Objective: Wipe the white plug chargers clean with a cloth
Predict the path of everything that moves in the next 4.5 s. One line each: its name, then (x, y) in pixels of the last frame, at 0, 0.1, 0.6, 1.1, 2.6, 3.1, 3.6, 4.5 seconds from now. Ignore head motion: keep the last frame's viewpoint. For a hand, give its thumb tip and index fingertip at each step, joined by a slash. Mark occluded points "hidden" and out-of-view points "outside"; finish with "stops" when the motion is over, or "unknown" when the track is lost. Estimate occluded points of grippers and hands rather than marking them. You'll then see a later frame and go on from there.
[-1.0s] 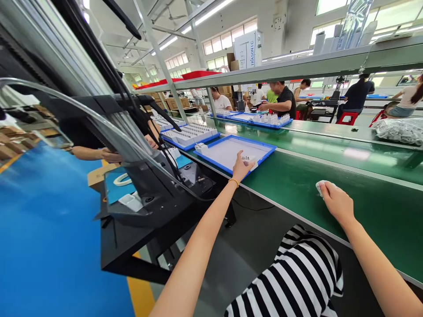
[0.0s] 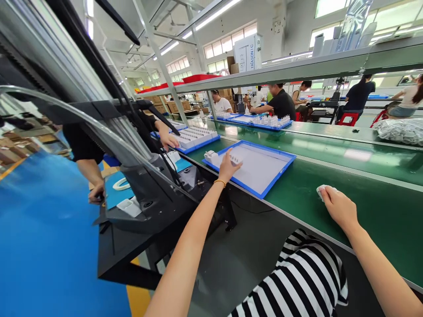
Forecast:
row of white plug chargers: (234, 161) (228, 158) (219, 158) hidden hidden hidden hidden hidden
left hand: (241, 165)/(232, 149) (234, 162)/(224, 147) (223, 163)/(214, 150) (227, 159)/(227, 150) (272, 188)/(275, 186) unknown
right hand: (320, 189)/(319, 195) (320, 190)/(319, 194) (318, 191)/(317, 197) (316, 191)/(318, 198) (310, 191)/(312, 197) (309, 189)/(312, 196) (311, 188)/(312, 193) (311, 186)/(314, 192)

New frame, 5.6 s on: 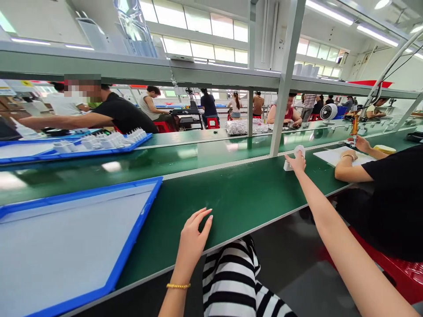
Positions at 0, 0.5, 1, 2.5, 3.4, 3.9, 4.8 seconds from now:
white wiping cloth: (299, 151) (256, 161) (212, 187) (215, 201) (215, 208) stops
white plug charger: (289, 164) (255, 175) (211, 216) (213, 219) (213, 223) stops
left hand: (211, 218)/(212, 212) (214, 218)/(214, 211) (221, 221)/(211, 200) (226, 225)/(215, 213) (225, 223)/(218, 205) (226, 224)/(220, 210) (227, 225)/(223, 208)
right hand: (286, 156)/(298, 151) (253, 174)/(254, 161) (215, 201)/(208, 189) (216, 208)/(220, 207) (225, 210)/(218, 216) stops

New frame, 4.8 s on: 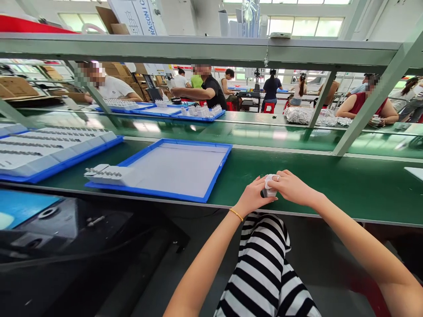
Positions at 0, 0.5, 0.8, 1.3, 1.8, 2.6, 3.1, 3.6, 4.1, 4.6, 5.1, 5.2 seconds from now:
white wiping cloth: (270, 180) (289, 179) (291, 190) stops
white plug charger: (269, 191) (267, 190) (255, 185) (243, 179) (160, 170) hidden hidden hidden hidden hidden (133, 177) (131, 177)
left hand: (276, 200)/(276, 184) (272, 200)/(271, 172) (256, 193)/(263, 168) (247, 183)/(244, 165) (166, 175)/(160, 163) (141, 177)/(134, 167) (142, 177)/(145, 169) (135, 184)/(143, 170) (135, 181)/(144, 171) (152, 175)/(150, 165) (219, 185)/(221, 176) (216, 182)/(220, 175)
right hand: (280, 187)/(273, 191) (287, 181)/(287, 184) (290, 191)/(289, 192) (292, 191)/(294, 191) (291, 192)/(294, 192) stops

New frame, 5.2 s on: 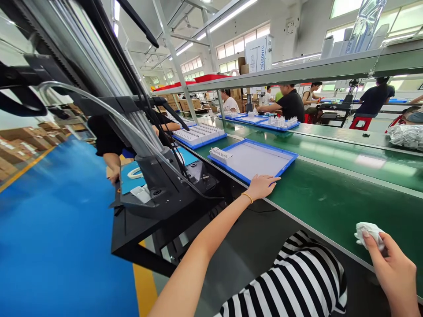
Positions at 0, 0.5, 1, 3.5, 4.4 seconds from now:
blue tray with white liner: (254, 161) (239, 154) (232, 150) hidden (243, 150)
row of white plug chargers: (221, 155) (212, 149) (208, 145) hidden hidden
white plug charger: (229, 158) (218, 152) (213, 147) hidden hidden
left hand: (276, 183)/(281, 178) (256, 170)/(261, 166) (243, 166)/(248, 161) unknown
right hand: (363, 235)/(369, 240) (365, 234)/(369, 238) (361, 233)/(359, 235) (363, 224)/(358, 230) (368, 225)/(356, 230)

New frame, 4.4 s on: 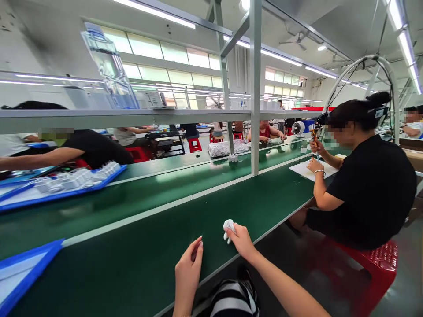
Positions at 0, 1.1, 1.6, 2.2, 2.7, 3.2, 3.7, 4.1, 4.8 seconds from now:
white wiping cloth: (229, 228) hidden hidden (303, 248) (285, 175) (278, 175) (246, 205) (199, 246) (196, 246)
white plug charger: hidden hidden (274, 176) (274, 176) (273, 176) (272, 177) (238, 212) (190, 263) (186, 261)

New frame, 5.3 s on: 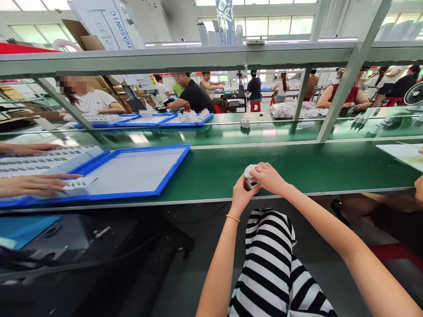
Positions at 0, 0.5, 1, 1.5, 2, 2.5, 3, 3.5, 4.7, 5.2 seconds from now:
white wiping cloth: (251, 172) (250, 173) (251, 172) (252, 174) (256, 174) (306, 157) (343, 145) (342, 145) (282, 173) (284, 161)
white plug charger: (250, 182) (250, 184) (249, 184) (250, 186) (252, 185) (249, 177) (248, 177) (249, 178) (246, 173) (244, 172)
white plug charger: hidden hidden hidden (352, 146) (352, 146) (352, 146) (352, 146) (352, 145) (264, 172) (265, 172)
left hand: (260, 185)/(252, 176) (259, 186)/(251, 170) (258, 186)/(251, 172) (258, 185)/(255, 178) (258, 185)/(254, 175) (254, 178)/(250, 167) (254, 178)/(250, 169) (254, 178)/(251, 169) (252, 176)/(245, 162) (266, 180)/(266, 164)

